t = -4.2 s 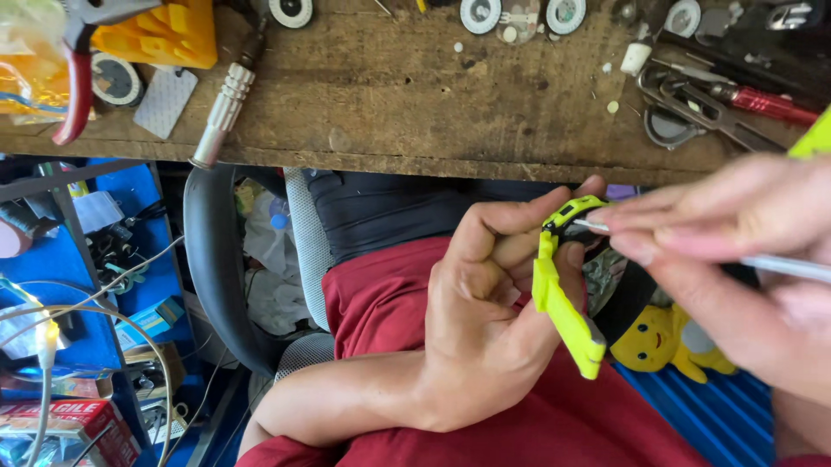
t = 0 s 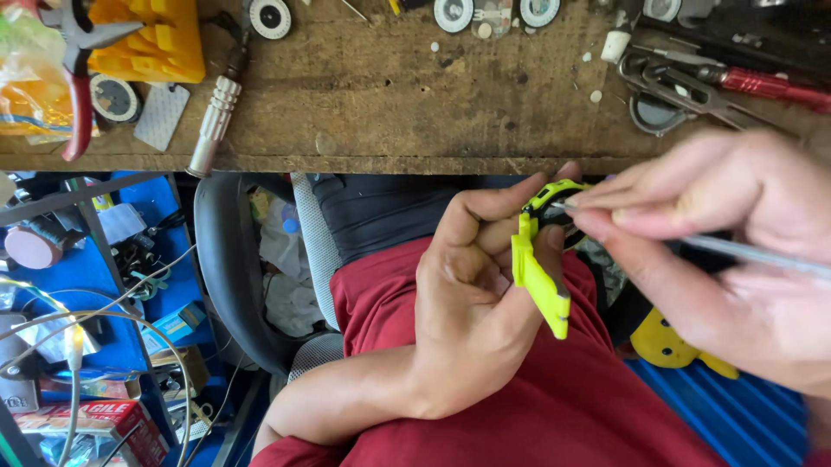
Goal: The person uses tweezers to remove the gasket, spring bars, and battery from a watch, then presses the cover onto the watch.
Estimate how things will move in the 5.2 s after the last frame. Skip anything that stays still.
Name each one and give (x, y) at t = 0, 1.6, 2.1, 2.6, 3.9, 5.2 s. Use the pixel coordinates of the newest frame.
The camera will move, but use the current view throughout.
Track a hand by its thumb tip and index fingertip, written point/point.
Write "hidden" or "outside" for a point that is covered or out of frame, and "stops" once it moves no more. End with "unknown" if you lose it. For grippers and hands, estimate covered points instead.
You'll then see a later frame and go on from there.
neon yellow wristwatch: (552, 201) (571, 218) (570, 217) (561, 216) (566, 226) (568, 234)
metal tweezers: (708, 243) hidden hidden (714, 258) (732, 263) (739, 307)
left hand: (560, 249)/(543, 195) (570, 266)/(559, 207) (572, 259)/(564, 201) (564, 257)/(557, 205) (574, 266)/(558, 214) (570, 274)/(553, 225)

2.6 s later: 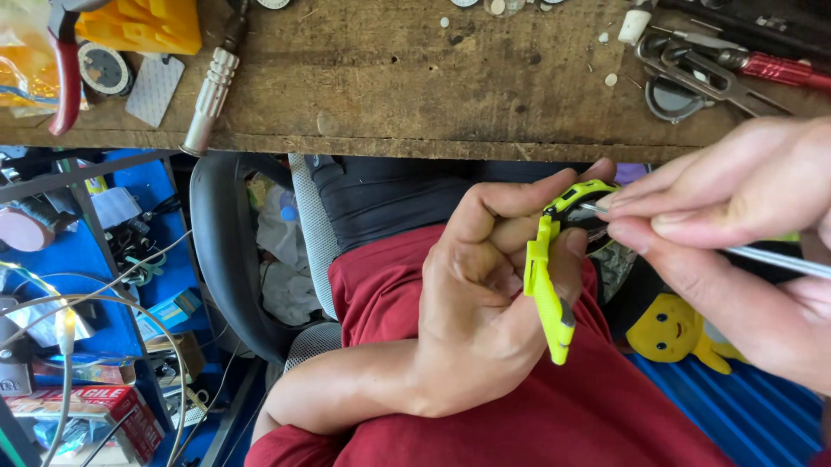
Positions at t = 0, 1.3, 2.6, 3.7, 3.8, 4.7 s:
neon yellow wristwatch: (576, 202) (583, 212) (584, 221) stops
metal tweezers: (734, 249) (756, 254) (759, 300) (757, 279) stops
left hand: (578, 245)/(572, 190) (589, 254)/(574, 200) (585, 263)/(568, 211) (592, 261)/(584, 206) stops
right hand: (631, 231)/(617, 204) (648, 227)/(632, 211) (678, 267)/(663, 228) (651, 256)/(641, 246) (721, 291)/(660, 245) (652, 265)/(632, 241)

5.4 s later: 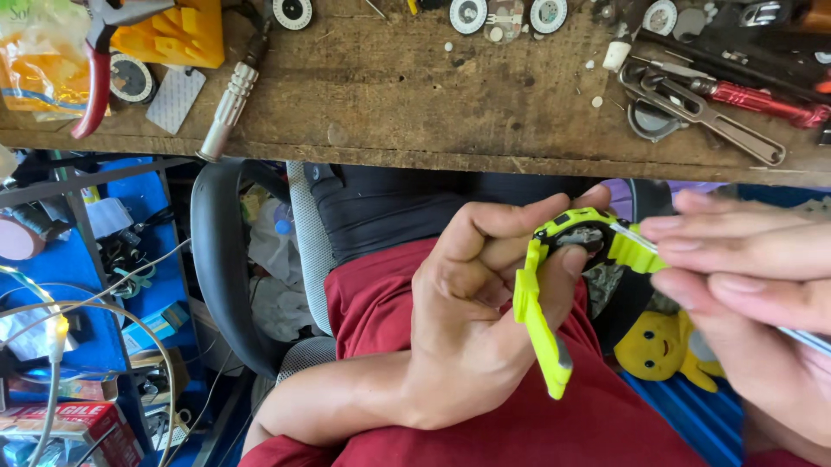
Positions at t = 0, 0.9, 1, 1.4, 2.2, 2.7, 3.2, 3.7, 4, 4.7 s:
metal tweezers: (747, 306) (729, 347) (729, 344) (723, 339) (744, 271) (747, 303) (745, 273) (706, 337) (696, 337) (721, 331)
right hand: (657, 282)/(660, 251) (697, 329)/(639, 263) (695, 321)/(638, 264) (692, 317)/(633, 260) (669, 226)/(630, 239) (669, 263)/(640, 246) (667, 244)/(632, 239) (624, 283)/(623, 250) (624, 300)/(597, 235) (631, 282)/(611, 232)

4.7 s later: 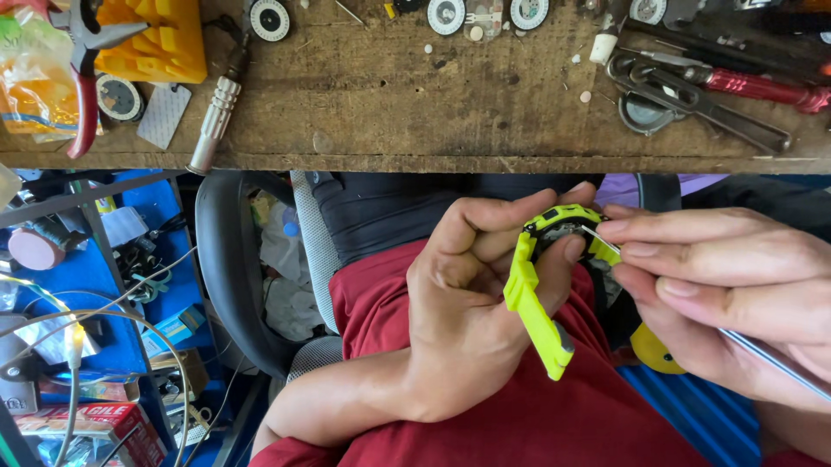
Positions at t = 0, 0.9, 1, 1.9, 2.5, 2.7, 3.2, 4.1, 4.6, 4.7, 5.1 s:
metal tweezers: (721, 330) (723, 293) (710, 309) (719, 341) (714, 343) (720, 339) (716, 327) (707, 330) (740, 277) (723, 287) (697, 332)
left hand: (574, 260)/(546, 212) (582, 262)/(556, 220) (580, 260)/(552, 223) (581, 266)/(556, 219) (580, 264)/(554, 221) (579, 262)/(558, 215) (578, 241)/(558, 191) (579, 253)/(560, 208) (586, 255)/(569, 210) (582, 249)/(562, 206) (593, 252)/(555, 203)
right hand: (627, 279)/(606, 229) (635, 250)/(625, 233) (618, 266)/(636, 265) (644, 315)/(622, 240) (635, 308)/(614, 250) (637, 302)/(624, 237) (632, 276)/(627, 226) (628, 293)/(603, 239) (655, 247)/(641, 248) (633, 253)/(613, 247) (604, 276)/(641, 283)

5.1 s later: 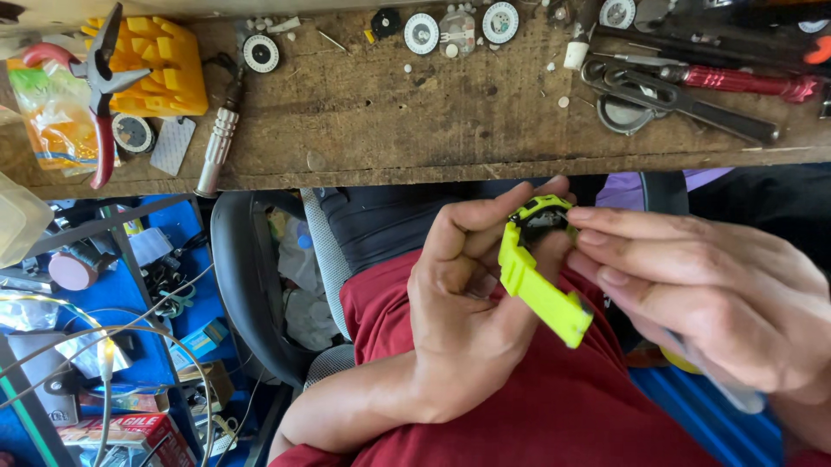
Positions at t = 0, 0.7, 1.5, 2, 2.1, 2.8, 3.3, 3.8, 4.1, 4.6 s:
metal tweezers: (666, 327) (660, 334) (681, 327) (679, 328) (679, 332) (654, 317) (658, 313) (663, 310) (673, 324) (686, 342)
left hand: (565, 253)/(527, 207) (546, 242)/(523, 208) (539, 241)/(514, 211) (541, 244)/(513, 210) (541, 247)/(514, 213) (550, 255)/(529, 214) (545, 246)/(521, 212) (559, 259)/(536, 219) (553, 248)/(527, 217) (561, 258)/(531, 217)
right hand: (578, 275)/(610, 281) (594, 305)/(593, 282) (616, 287)/(594, 248) (621, 295)/(585, 245) (613, 298)/(603, 260) (630, 321)/(582, 279) (606, 326)/(576, 268) (628, 321)/(596, 282) (609, 320)/(596, 275) (619, 324)/(588, 254)

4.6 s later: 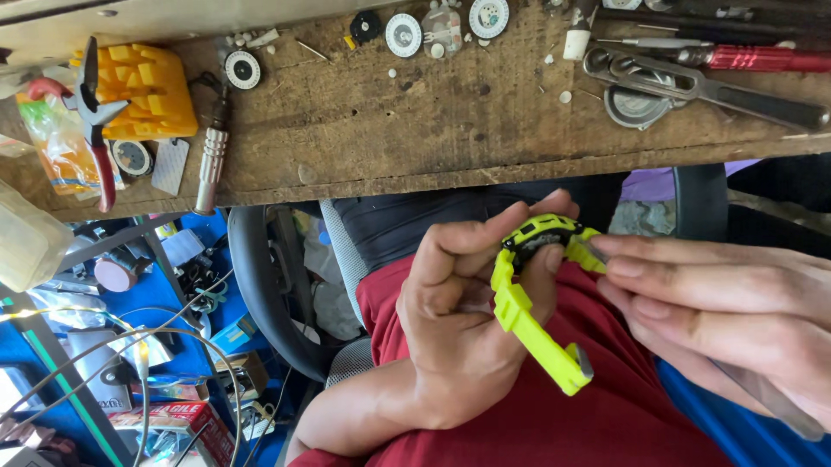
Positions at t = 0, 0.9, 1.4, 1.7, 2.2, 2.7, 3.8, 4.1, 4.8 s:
metal tweezers: (709, 353) (696, 356) (685, 347) (678, 341) (675, 319) (684, 305) (709, 308) (689, 329) (695, 265)
left hand: (557, 269)/(521, 226) (557, 276)/(527, 233) (541, 255)/(512, 218) (538, 264)/(513, 224) (540, 270)/(519, 225) (543, 270)/(525, 224) (556, 275)/(532, 225) (546, 260)/(521, 221) (551, 262)/(526, 231)
right hand: (633, 331)/(599, 254) (634, 358)/(623, 303) (741, 415)/(719, 384) (596, 309)/(607, 291) (587, 299)/(596, 271) (598, 286)/(592, 246) (628, 322)/(593, 274) (637, 318)/(590, 265) (623, 275)/(600, 239)

